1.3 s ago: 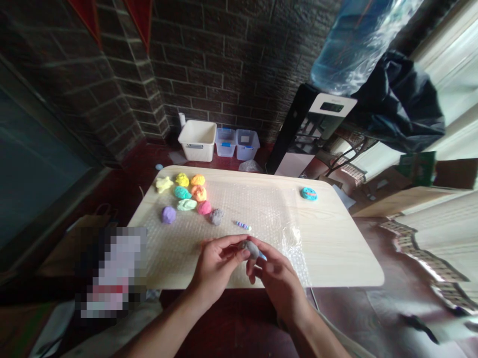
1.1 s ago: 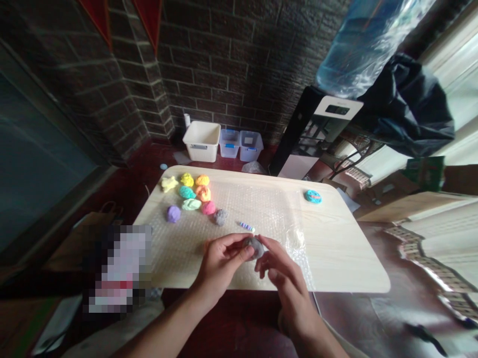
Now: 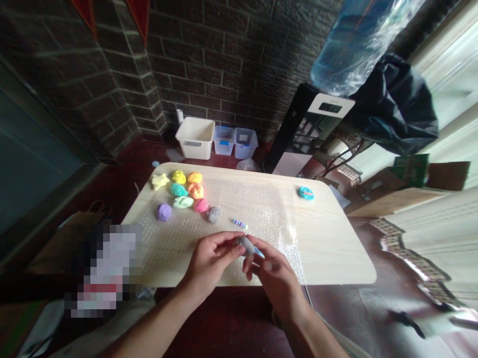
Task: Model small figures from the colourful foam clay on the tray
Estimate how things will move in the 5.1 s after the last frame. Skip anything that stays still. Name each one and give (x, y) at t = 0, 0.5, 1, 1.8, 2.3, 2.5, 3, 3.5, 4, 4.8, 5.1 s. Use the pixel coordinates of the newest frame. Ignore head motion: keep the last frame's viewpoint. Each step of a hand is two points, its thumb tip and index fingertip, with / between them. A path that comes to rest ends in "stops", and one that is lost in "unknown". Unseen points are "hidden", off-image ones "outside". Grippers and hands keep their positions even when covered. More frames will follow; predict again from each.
grey foam clay disc: (246, 246) (241, 246) (243, 246) (246, 253) (243, 249) (240, 250) (242, 247) (250, 258) (258, 273) (259, 275) (265, 272)
left hand: (246, 246)/(244, 235) (248, 245)/(246, 238) (248, 244)/(246, 232) (252, 250)/(250, 243) (249, 248)/(248, 242) (248, 248)/(247, 240) (247, 244)/(248, 236) (253, 254)/(253, 248) (262, 274)/(256, 253) (263, 278)/(257, 251) (256, 258)/(252, 243)
right hand: (263, 261)/(246, 240) (248, 275)/(244, 237) (247, 275)/(250, 233) (249, 271)/(247, 237) (246, 275)/(244, 236) (246, 274)/(244, 236) (245, 274)/(249, 233) (241, 274)/(252, 232) (240, 281)/(247, 268) (237, 281)/(243, 268) (245, 274)/(250, 272)

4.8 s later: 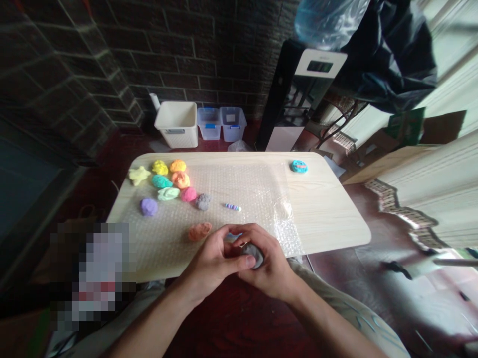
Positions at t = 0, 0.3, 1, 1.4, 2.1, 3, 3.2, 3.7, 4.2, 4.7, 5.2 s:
grey foam clay disc: (252, 256) (258, 253) (268, 252) (268, 248) (265, 252) (254, 260) (255, 258) stops
left hand: (256, 259)/(250, 232) (246, 240)/(244, 225) (230, 228)/(236, 227) (234, 226)/(238, 225) (243, 236)/(247, 238) (256, 264)/(251, 268) (259, 262)/(248, 267) (261, 266)/(249, 275) (259, 266)/(257, 268) (263, 265)/(264, 265) (259, 260)/(262, 263)
right hand: (230, 265)/(235, 252) (237, 258)/(243, 255) (246, 256)/(252, 256) (246, 253)/(252, 252) (243, 253)/(252, 249) (238, 275)/(239, 263) (237, 268)/(243, 260) (235, 271)/(243, 268) (231, 273)/(234, 257) (231, 269)/(234, 248) (233, 271)/(231, 244)

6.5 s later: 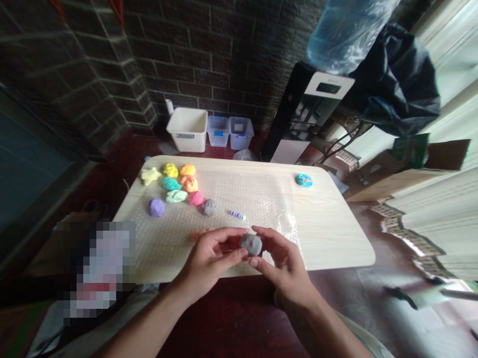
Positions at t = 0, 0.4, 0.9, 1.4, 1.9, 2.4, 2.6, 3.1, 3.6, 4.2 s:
left hand: (251, 251)/(250, 233) (251, 253)/(251, 239) (253, 254)/(253, 238) (254, 255)/(254, 239) (255, 255)/(256, 241) (254, 253)/(253, 241) (255, 253)/(253, 242) (253, 252)/(252, 245) stops
right hand: (251, 260)/(252, 230) (253, 250)/(252, 248) (250, 255)/(251, 247) (249, 256)/(253, 249) (252, 257)/(256, 252) (251, 258)/(255, 254) (251, 260)/(254, 255) (246, 262)/(251, 255) stops

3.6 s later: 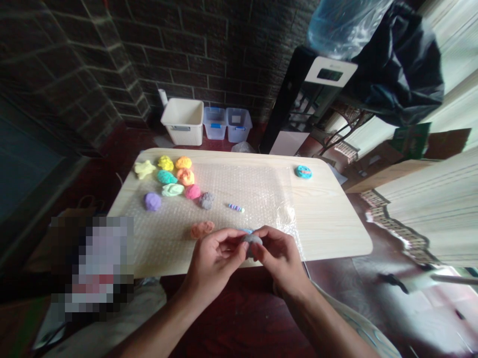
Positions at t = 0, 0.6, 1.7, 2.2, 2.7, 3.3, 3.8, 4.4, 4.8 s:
left hand: (251, 242)/(250, 238) (251, 243)/(251, 241) (254, 246)/(255, 239) (255, 250)/(257, 240) (245, 238)/(250, 238) (246, 236)/(249, 239) (244, 234)/(249, 241) (246, 238)/(251, 241) (249, 240)/(254, 241)

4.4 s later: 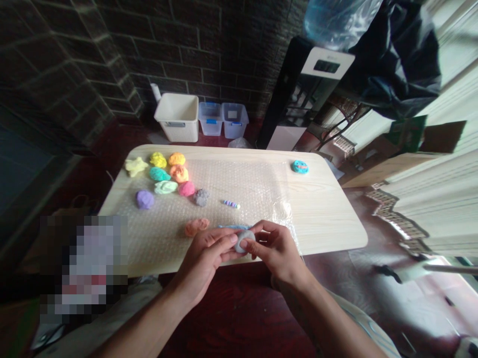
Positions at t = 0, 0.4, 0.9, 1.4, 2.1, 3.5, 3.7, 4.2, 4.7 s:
left hand: (240, 235)/(245, 238) (242, 237)/(248, 237) (244, 232)/(247, 228) (247, 235)/(249, 234) (248, 239)/(253, 232) (248, 243)/(249, 239) (253, 249)/(250, 237) (250, 244)/(250, 235) (249, 240)/(249, 233)
right hand: (240, 248)/(248, 242) (240, 247)/(247, 241) (245, 242)/(245, 241) (241, 246)/(247, 236) (240, 246)/(247, 241) (253, 233)/(241, 237) stops

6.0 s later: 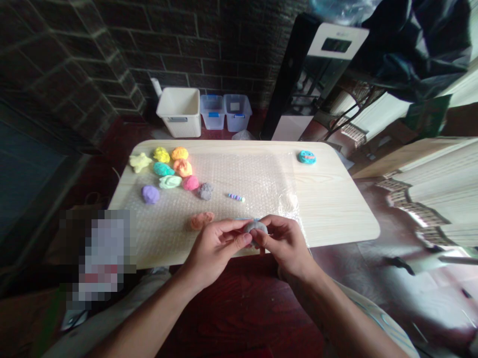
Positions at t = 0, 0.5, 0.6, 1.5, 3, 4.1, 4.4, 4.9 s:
grey foam clay disc: (255, 232) (254, 231) (254, 231) (251, 231) (242, 233) (244, 233) (244, 233) (249, 229)
left hand: (256, 235)/(257, 222) (255, 234)/(258, 224) (254, 233)/(257, 225) (248, 231)/(251, 228) (248, 229)/(249, 228) (254, 236)/(256, 233) stops
right hand: (252, 234)/(255, 238) (252, 234)/(254, 239) (252, 234)/(253, 239) (247, 240)/(250, 242) (256, 228)/(245, 236) (254, 231)/(247, 227) stops

